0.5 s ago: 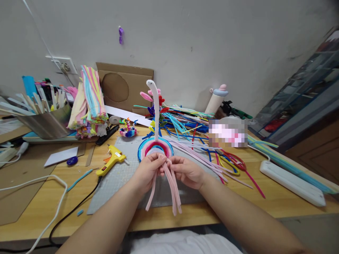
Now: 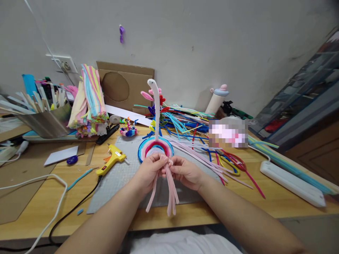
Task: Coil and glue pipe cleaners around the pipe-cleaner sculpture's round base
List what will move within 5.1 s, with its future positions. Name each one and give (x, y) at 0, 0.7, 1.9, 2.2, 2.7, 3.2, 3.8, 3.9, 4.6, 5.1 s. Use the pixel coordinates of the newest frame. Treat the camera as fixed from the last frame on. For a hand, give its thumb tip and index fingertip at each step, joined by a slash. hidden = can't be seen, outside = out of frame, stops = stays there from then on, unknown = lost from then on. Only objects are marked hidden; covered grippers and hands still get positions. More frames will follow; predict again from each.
bundle of pale pink pipe cleaners: (170, 181) (169, 175) (168, 174) (168, 173) (169, 174) (167, 172) stops
right hand: (171, 168)/(169, 165) (168, 164)/(164, 163) (169, 164)/(164, 165) (170, 164)/(165, 166) (169, 165)/(165, 171) (168, 168)/(164, 168) (169, 166)/(168, 167) stops

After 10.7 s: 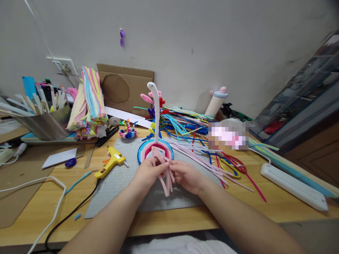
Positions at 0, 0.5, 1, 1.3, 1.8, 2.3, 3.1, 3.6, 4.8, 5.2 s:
bundle of pale pink pipe cleaners: (165, 171) (165, 172) (166, 173) (165, 172) (162, 168) (162, 167) (165, 170) (165, 170) (168, 162) (163, 174)
left hand: (171, 163)/(168, 166) (172, 164)/(168, 169) (173, 166)/(170, 169) (172, 166)/(169, 169) (170, 160)/(166, 164) (169, 161)/(166, 165) (171, 161)/(168, 165) (170, 160)/(169, 165) (148, 147)/(155, 141) (152, 149)/(156, 150)
right hand: (168, 167)/(164, 169) (167, 167)/(164, 173) (168, 168)/(167, 177) (168, 168)/(165, 176) (165, 168)/(166, 173) (167, 167)/(167, 171) (169, 171)/(168, 168) (171, 166)/(167, 166) (172, 165)/(168, 167) (168, 168)/(165, 170)

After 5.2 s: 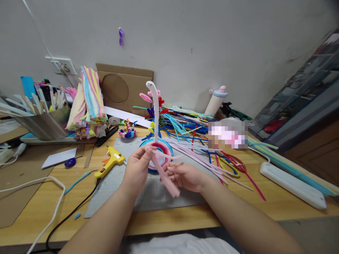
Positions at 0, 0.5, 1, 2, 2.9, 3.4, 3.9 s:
bundle of pale pink pipe cleaners: (163, 173) (165, 186) (165, 187) (169, 186) (170, 189) (167, 182) (169, 179)
left hand: (151, 148)/(155, 149) (167, 157)/(165, 162) (170, 159)/(166, 164) (168, 158)/(166, 162) (169, 160)/(166, 164) (166, 155)/(163, 158) (169, 159)/(167, 161)

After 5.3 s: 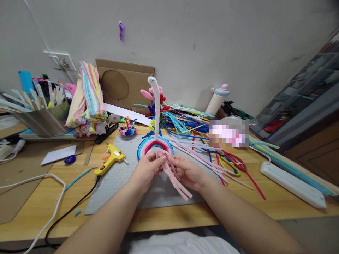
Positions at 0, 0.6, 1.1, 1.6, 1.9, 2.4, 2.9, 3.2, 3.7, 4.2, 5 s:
bundle of pale pink pipe cleaners: (171, 175) (171, 179) (171, 181) (170, 182) (171, 181) (170, 177) (167, 172) (167, 174) (169, 176) (170, 176) (168, 171)
left hand: (169, 157)/(168, 159) (170, 157)/(166, 163) (171, 159)/(167, 165) (173, 161)/(168, 166) (172, 159)/(169, 163) (171, 160)/(169, 164) (169, 157)/(165, 164) stops
right hand: (170, 160)/(167, 161) (168, 165)/(168, 168) (169, 168)/(167, 171) (169, 170)/(166, 175) (169, 166)/(168, 171) (168, 164)/(167, 168) (168, 166)/(168, 169) (168, 167)/(167, 167) (169, 167)/(167, 166) (168, 167)/(167, 165) (169, 160)/(169, 166)

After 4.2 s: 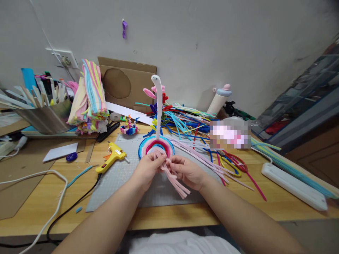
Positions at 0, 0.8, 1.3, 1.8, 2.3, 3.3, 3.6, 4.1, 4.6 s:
bundle of pale pink pipe cleaners: (171, 175) (169, 170) (167, 169) (172, 174) (170, 166) (171, 172) (171, 173) (171, 166) (170, 169)
left hand: (170, 155)/(167, 161) (171, 157)/(166, 162) (168, 154)/(165, 158) (171, 156)/(169, 160) (169, 155)/(166, 156) (172, 157)/(167, 163) (172, 158)/(168, 164) (173, 158)/(171, 160) (175, 160)/(170, 166)

